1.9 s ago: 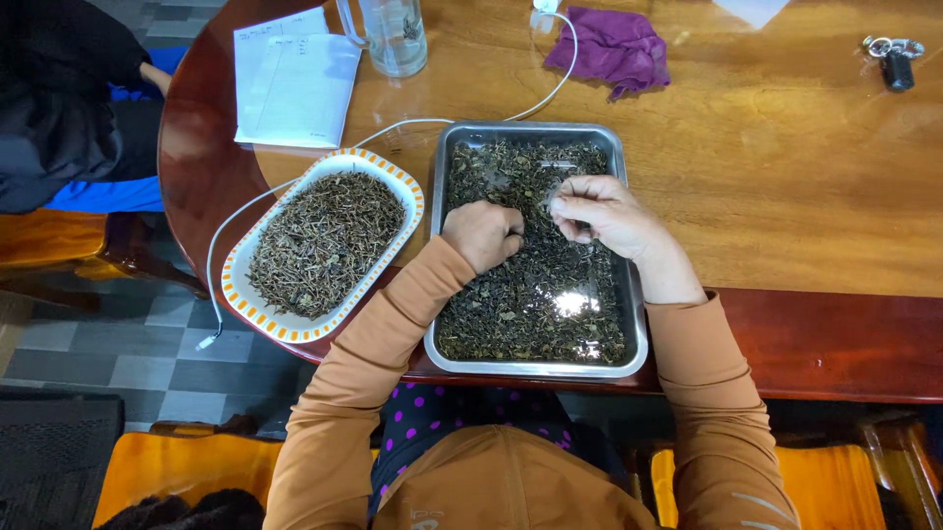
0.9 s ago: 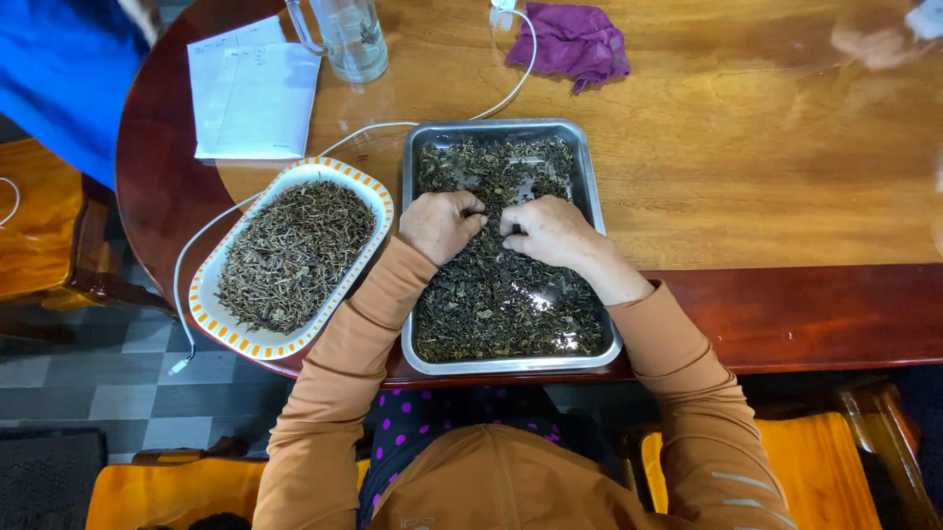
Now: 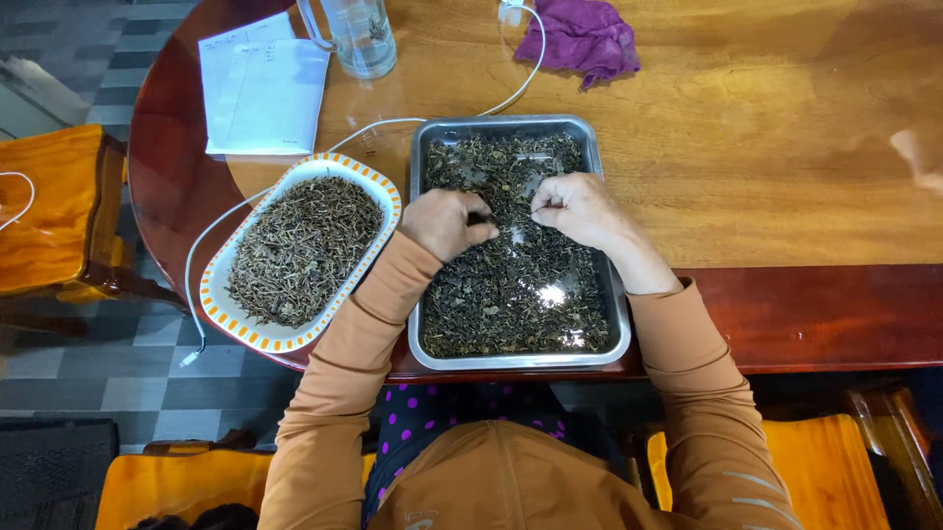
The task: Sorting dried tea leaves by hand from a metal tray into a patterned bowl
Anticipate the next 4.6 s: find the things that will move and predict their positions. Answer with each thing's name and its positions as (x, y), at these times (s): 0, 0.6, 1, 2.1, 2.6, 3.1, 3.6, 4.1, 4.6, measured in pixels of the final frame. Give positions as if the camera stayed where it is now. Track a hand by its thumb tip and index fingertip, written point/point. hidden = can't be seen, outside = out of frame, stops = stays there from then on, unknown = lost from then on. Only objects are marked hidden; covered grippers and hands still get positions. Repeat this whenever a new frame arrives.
small bunch of dried tea stems: hidden hidden hidden hidden hidden (569, 191) (558, 200) (547, 210) (537, 219)
left hand: (488, 224)/(491, 216) (478, 211)/(478, 207) (493, 234)/(491, 231) (475, 185)/(473, 183) (475, 191)/(486, 179) (474, 184)/(484, 178) (469, 167)/(476, 163) (464, 165)/(472, 169) (478, 189)/(477, 197)
right hand: (534, 217)/(532, 208) (541, 237)/(544, 234) (532, 226)/(534, 219) (512, 222)/(507, 221) (495, 206)/(497, 210) (552, 177)/(555, 165) (529, 187)/(520, 178) (480, 222)/(482, 221) (517, 201)/(517, 212)

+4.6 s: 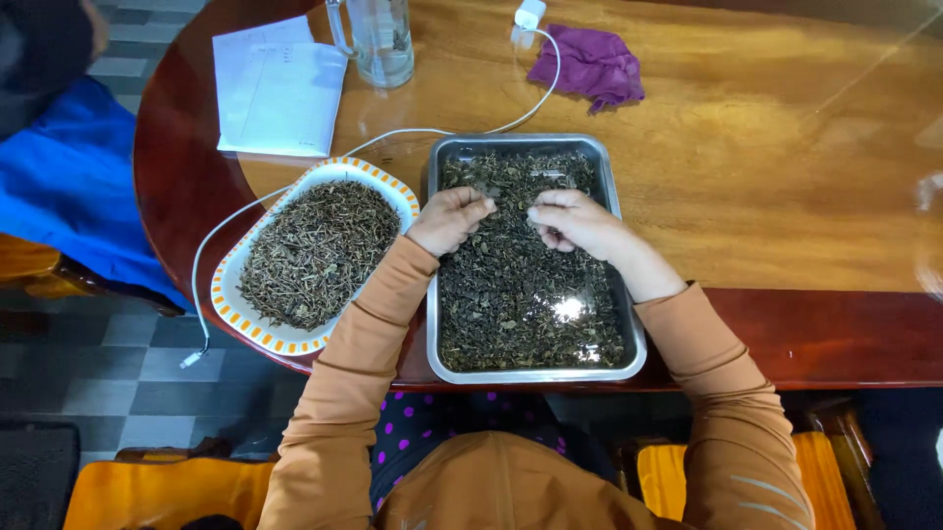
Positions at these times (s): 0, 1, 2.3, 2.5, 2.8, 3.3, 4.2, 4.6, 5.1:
left hand: (494, 201)/(491, 208) (491, 204)/(490, 206) (492, 190)/(480, 183) (504, 207)/(482, 206) (503, 218)/(495, 218) (500, 198)/(498, 199) (483, 191)/(489, 180) (467, 167)/(471, 159) (462, 155)/(464, 147)
right hand: (533, 214)/(532, 225) (512, 218)/(515, 230) (578, 191)/(559, 199) (553, 201)/(548, 201) (520, 236)/(510, 228) (542, 200)/(542, 196) (562, 163)/(563, 169) (511, 181)/(499, 185) (467, 167)/(465, 169)

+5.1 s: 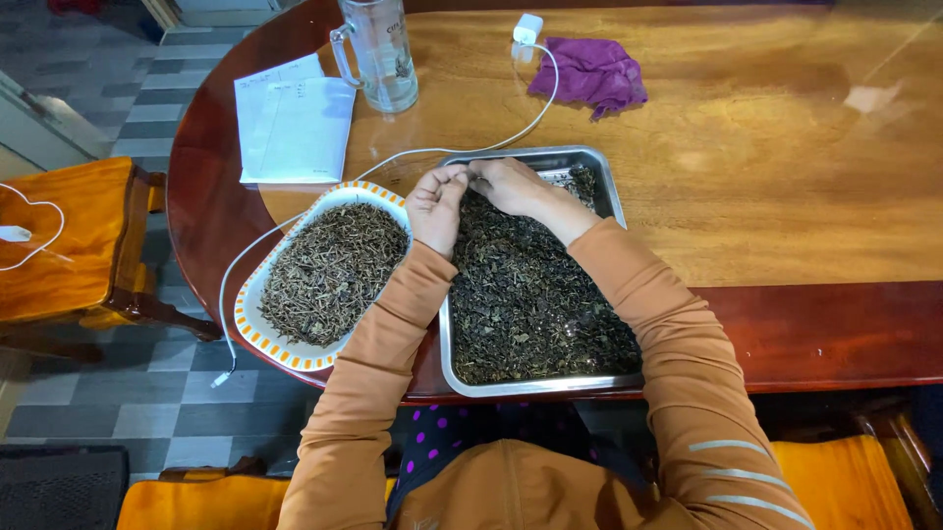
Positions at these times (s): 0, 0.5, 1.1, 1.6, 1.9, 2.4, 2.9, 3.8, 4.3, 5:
left hand: (462, 170)/(463, 162) (469, 177)/(469, 167) (499, 210)/(502, 199) (496, 206)/(502, 197) (498, 205)/(504, 198) (489, 193)/(490, 186) (459, 204)/(463, 201) (471, 202)/(473, 203) (470, 176)/(471, 185) (455, 176)/(455, 177)
right hand: (469, 181)/(467, 183) (487, 232)/(491, 232) (539, 225)/(537, 220) (527, 285)/(527, 278) (542, 237)/(541, 240) (562, 214)/(561, 207) (535, 227)/(535, 225) (561, 184)/(561, 179) (571, 187)/(559, 176) (571, 189)/(559, 177)

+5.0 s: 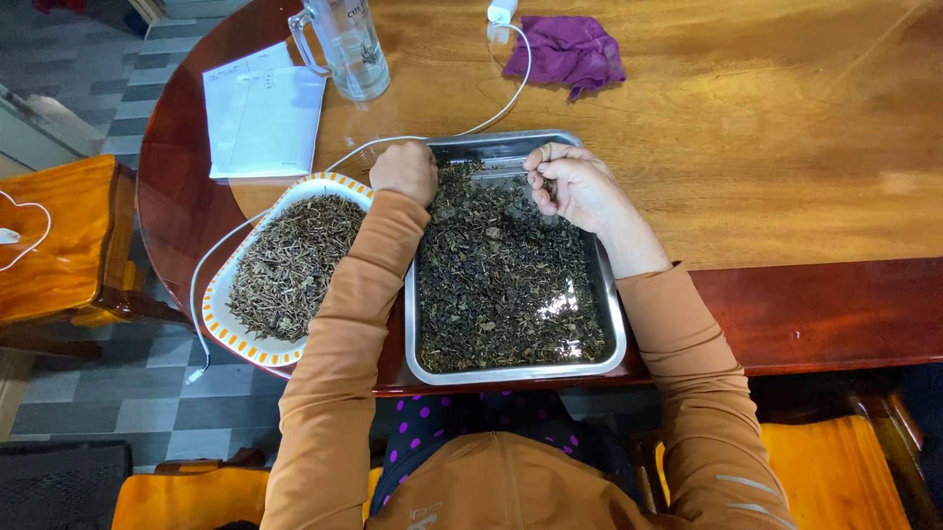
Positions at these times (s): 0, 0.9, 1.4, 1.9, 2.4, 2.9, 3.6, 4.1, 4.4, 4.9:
left hand: (432, 164)/(432, 164) (438, 160)/(434, 161) (440, 156)/(442, 156) (417, 142)/(426, 153) (428, 164)/(428, 166) (449, 188)/(443, 193) (486, 247)/(492, 235) (432, 220)/(436, 205) (450, 218)/(451, 204) (452, 238)/(451, 229)
right hand: (543, 173)/(529, 161) (539, 176)/(528, 167) (537, 175)/(525, 167) (482, 292)/(462, 277) (524, 219)/(518, 215) (535, 210)/(527, 200) (508, 251)/(507, 227) (533, 204)/(531, 199) (499, 229)/(493, 226) (519, 183)/(516, 188)

